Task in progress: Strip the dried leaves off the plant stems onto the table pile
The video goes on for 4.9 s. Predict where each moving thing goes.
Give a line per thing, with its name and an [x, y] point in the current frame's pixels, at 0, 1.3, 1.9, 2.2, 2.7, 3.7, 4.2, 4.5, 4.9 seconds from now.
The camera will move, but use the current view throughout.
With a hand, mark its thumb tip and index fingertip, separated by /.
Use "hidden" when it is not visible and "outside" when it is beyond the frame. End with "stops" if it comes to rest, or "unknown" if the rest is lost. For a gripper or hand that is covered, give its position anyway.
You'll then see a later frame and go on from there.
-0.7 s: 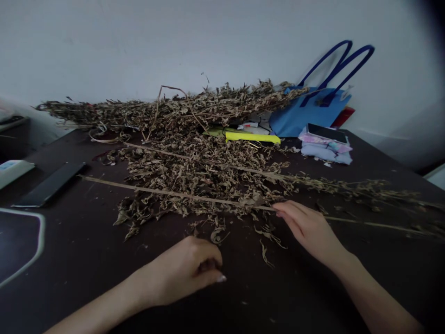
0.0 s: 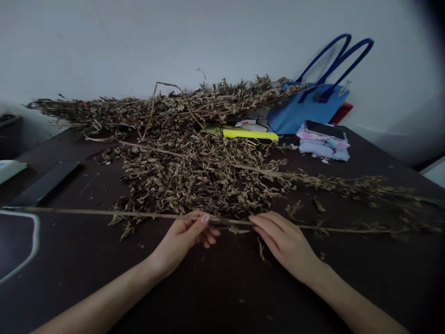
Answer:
long dried plant stem: [221, 221] [218, 212] [216, 218] [210, 205] [203, 198] [204, 196] [205, 200] [205, 200] [191, 191]
left hand: [210, 216]/[216, 220] [206, 213]/[201, 230] [209, 217]/[210, 222] [194, 203]/[196, 210] [180, 192]/[184, 194] [181, 191]/[186, 188] [188, 195]/[191, 198] [193, 199]/[194, 210] [196, 206]/[195, 209]
right hand: [261, 229]/[249, 220] [267, 219]/[258, 216] [265, 226]/[254, 217] [292, 220]/[284, 204] [299, 218]/[289, 200] [291, 214]/[286, 213] [282, 215]/[272, 212] [281, 215]/[271, 212] [284, 212]/[275, 212]

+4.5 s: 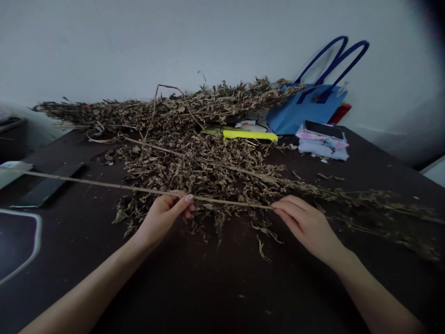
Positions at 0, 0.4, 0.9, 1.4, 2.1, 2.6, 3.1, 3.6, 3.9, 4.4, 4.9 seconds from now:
long dried plant stem: [205, 199] [192, 190] [189, 202] [189, 207] [184, 180] [184, 175] [183, 199] [185, 204] [184, 217] stops
left hand: [194, 197]/[195, 208] [197, 204]/[195, 207] [202, 208]/[208, 202] [206, 213]/[210, 219] [193, 201]/[193, 201] [192, 205]/[195, 198] [211, 226]/[221, 213] [211, 224]/[216, 213] [212, 216]/[222, 209] [214, 217]/[221, 223] [214, 217]/[219, 227]
right hand: [279, 212]/[270, 209] [283, 210]/[274, 210] [276, 216]/[266, 217] [273, 217]/[264, 217] [285, 210]/[277, 208] [288, 210]/[280, 207] [277, 216]/[270, 213] [273, 218]/[266, 214] [267, 225]/[258, 222] stops

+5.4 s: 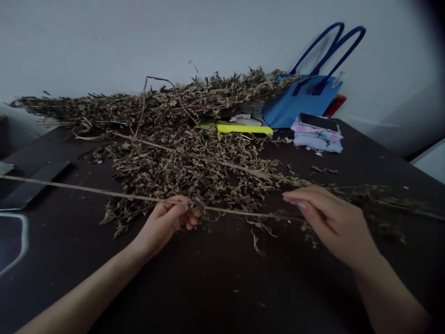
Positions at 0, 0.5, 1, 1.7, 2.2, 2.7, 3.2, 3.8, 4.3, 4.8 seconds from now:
long dried plant stem: [163, 200] [151, 185] [150, 187] [149, 191] [139, 186] [135, 185] [136, 195] [142, 200] [143, 197] [138, 200]
left hand: [191, 203]/[193, 209] [164, 183]/[167, 190] [174, 188]/[182, 194] [187, 199]/[184, 213] [184, 200]/[188, 196] [188, 199]/[191, 191] [193, 207]/[194, 212] [189, 207]/[184, 215] [189, 205]/[190, 189] [193, 211]/[197, 203]
right hand: [297, 206]/[284, 198] [304, 203]/[290, 188] [287, 206]/[277, 201] [277, 210]/[268, 206] [278, 211]/[266, 210] [274, 213]/[263, 212] [266, 220]/[256, 221] [270, 216]/[261, 219] [271, 214]/[262, 212] [263, 218]/[255, 214]

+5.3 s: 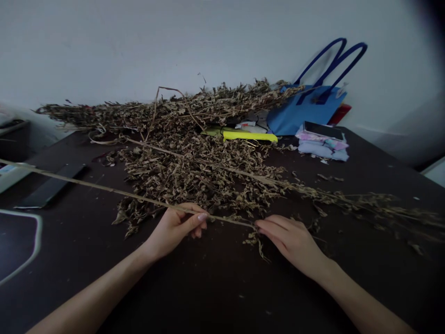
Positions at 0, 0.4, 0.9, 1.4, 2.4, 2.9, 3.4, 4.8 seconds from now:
long dried plant stem: [153, 201] [147, 199] [131, 190] [129, 172] [137, 163] [139, 171] [138, 170] [137, 181]
left hand: [206, 215]/[208, 223] [206, 213]/[201, 231] [209, 213]/[208, 225] [217, 208]/[209, 222] [216, 200]/[220, 196] [222, 201]/[226, 212] [220, 205]/[219, 221] [216, 210]/[225, 212]
right hand: [264, 230]/[255, 227] [264, 228]/[255, 224] [252, 234]/[246, 222] [253, 227]/[245, 225] [254, 212]/[248, 216] [248, 218]/[243, 223] [248, 220]/[242, 226] [253, 218]/[250, 223]

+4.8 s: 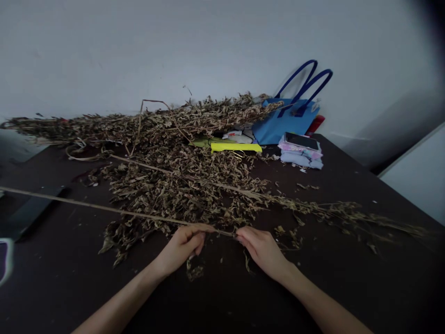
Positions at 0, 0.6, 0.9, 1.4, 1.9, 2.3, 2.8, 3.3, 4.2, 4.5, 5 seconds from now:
long dried plant stem: [124, 212] [124, 223] [125, 205] [124, 212] [124, 205] [124, 210] [122, 203] [121, 206] [125, 204] [124, 214] [122, 203]
left hand: [205, 233]/[214, 232] [204, 232]/[212, 231] [208, 232]/[209, 223] [205, 224]/[208, 223] [203, 224]/[204, 218] [210, 228]/[208, 227] [214, 233]/[210, 231] [213, 234]/[211, 232] [209, 230]/[207, 225] [211, 230]/[206, 220] [213, 232]/[208, 228]
right hand: [240, 237]/[237, 241] [240, 239]/[238, 245] [242, 239]/[237, 241] [236, 244]/[229, 229] [240, 239]/[235, 241] [234, 245]/[230, 236] [227, 247]/[224, 248] [227, 247]/[226, 248] [235, 239]/[232, 243] [235, 238]/[232, 242] [233, 247]/[227, 238]

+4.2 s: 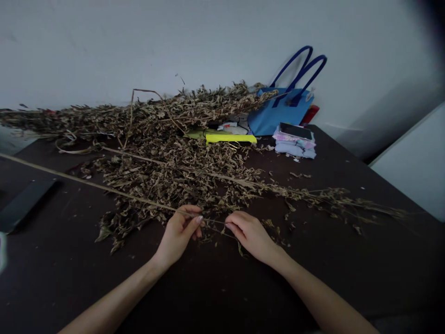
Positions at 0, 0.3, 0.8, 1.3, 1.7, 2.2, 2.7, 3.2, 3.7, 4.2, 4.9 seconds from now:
long dried plant stem: [117, 192] [117, 201] [114, 190] [112, 208] [113, 202] [114, 203] [118, 204] [120, 199] [124, 201] [124, 203] [129, 199]
left hand: [203, 216]/[200, 212] [204, 216]/[200, 207] [206, 217]/[202, 214] [207, 221]/[204, 217] [207, 222]/[204, 218] [209, 224]/[205, 220] [208, 224]/[204, 220] [208, 224]/[204, 219] [207, 223]/[203, 219] [200, 217]/[196, 213] [205, 223]/[201, 218]
right hand: [228, 224]/[226, 228] [228, 223]/[225, 227] [226, 231]/[220, 223] [221, 231]/[220, 231] [223, 225]/[224, 230] [218, 234]/[217, 233] [231, 224]/[224, 223] [229, 232]/[222, 235] [228, 233]/[222, 232] [232, 228]/[227, 230] [233, 227]/[217, 225]

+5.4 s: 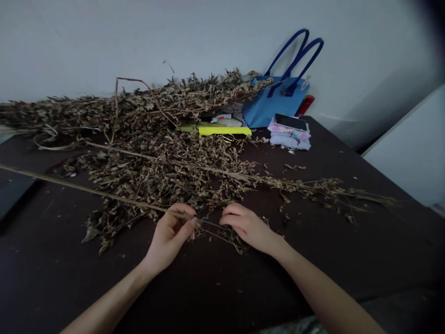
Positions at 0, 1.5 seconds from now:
long dried plant stem: [111, 197] [102, 197]
left hand: [197, 220]/[194, 215] [180, 205]/[176, 201]

